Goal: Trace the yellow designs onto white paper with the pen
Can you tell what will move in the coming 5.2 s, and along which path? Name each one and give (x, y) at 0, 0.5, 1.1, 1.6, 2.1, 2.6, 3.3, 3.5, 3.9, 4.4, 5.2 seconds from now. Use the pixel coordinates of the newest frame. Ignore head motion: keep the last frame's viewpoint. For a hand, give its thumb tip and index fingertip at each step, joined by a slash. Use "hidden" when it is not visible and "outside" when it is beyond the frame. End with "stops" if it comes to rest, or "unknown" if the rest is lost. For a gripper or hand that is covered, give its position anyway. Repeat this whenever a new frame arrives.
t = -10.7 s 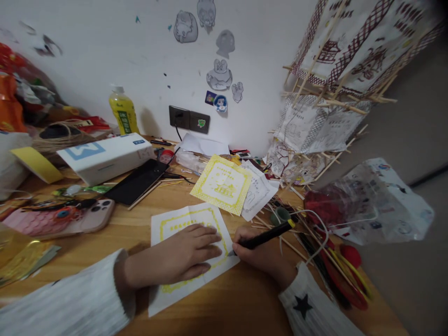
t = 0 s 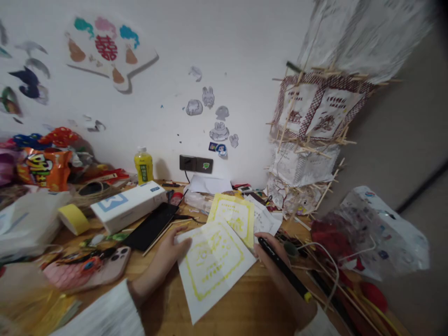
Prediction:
black marker pen with yellow end: (282, 266) (266, 279) (244, 266) (237, 257) (239, 260) (238, 260) (239, 255) (239, 256) (239, 255) (240, 253) (243, 249)
white paper with thin yellow border design: (212, 263) (206, 272) stops
left hand: (194, 235)/(193, 229) (216, 299)/(231, 277) (215, 324)/(233, 270) (208, 324)/(230, 270) stops
right hand: (253, 243)/(255, 237) (234, 276)/(233, 272) (221, 278)/(227, 287) (219, 266)/(223, 278) (218, 269)/(222, 280) (218, 269)/(223, 280) (221, 263)/(223, 274) (220, 265)/(223, 274) (222, 266)/(226, 278) (222, 261)/(226, 273) (227, 257)/(231, 269)

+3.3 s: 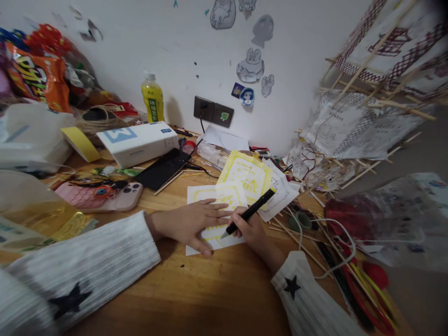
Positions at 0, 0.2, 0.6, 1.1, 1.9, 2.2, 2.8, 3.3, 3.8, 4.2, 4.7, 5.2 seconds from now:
black marker pen with yellow end: (250, 212) (249, 213) (248, 212) (250, 211) (253, 207) (252, 208) (258, 209) (271, 227) (268, 250) (267, 255) (271, 247) (269, 251)
right hand: (230, 215)/(230, 224) (229, 217)/(230, 224) (230, 218)/(232, 228) (231, 214)/(233, 224) (236, 211)/(238, 222) (234, 214)/(236, 223) (243, 207)/(239, 218) (248, 214)/(247, 204) (238, 242)/(233, 243) (238, 248)/(232, 245) (242, 241)/(236, 243) (240, 244)/(236, 244)

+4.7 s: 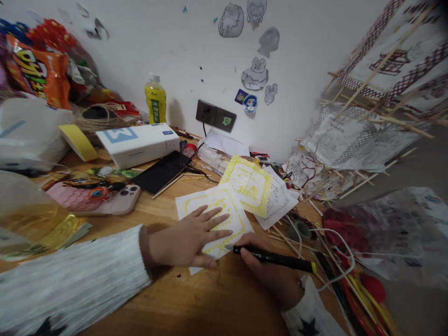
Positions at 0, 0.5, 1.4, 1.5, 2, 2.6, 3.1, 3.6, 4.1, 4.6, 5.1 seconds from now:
black marker pen with yellow end: (272, 258) (270, 262) (272, 256) (271, 257) (275, 250) (275, 251) (274, 254) (277, 249) (276, 253) (279, 246) (279, 250)
right hand: (242, 250)/(236, 252) (239, 253)/(235, 253) (244, 248)/(239, 250) (243, 250)/(239, 251) (247, 248)/(244, 252) (247, 242)/(243, 244) (243, 255)/(240, 256) (250, 243)/(246, 243) (247, 250)/(243, 252) (252, 240)/(248, 241) (251, 245)/(247, 246)

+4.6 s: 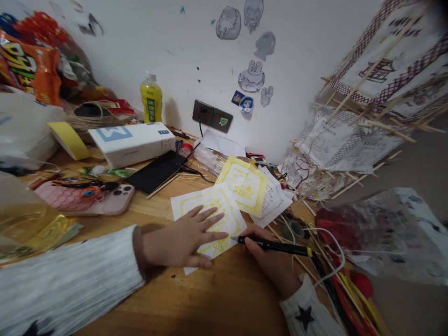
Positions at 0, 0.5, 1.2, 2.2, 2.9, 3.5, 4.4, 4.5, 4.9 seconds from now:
black marker pen with yellow end: (273, 245) (273, 249) (275, 243) (282, 246) (270, 245) (267, 244) (267, 241) (269, 240) (274, 238)
white paper with thin yellow border design: (207, 226) (207, 226) (207, 226) (202, 234) (193, 245) stops
right hand: (247, 239)/(243, 241) (245, 244)/(242, 246) (249, 237)/(244, 240) (256, 227)/(253, 221) (241, 239)/(239, 241) (240, 238)/(237, 241) (241, 235)/(237, 238) (243, 234)/(239, 236) (248, 230)/(244, 233)

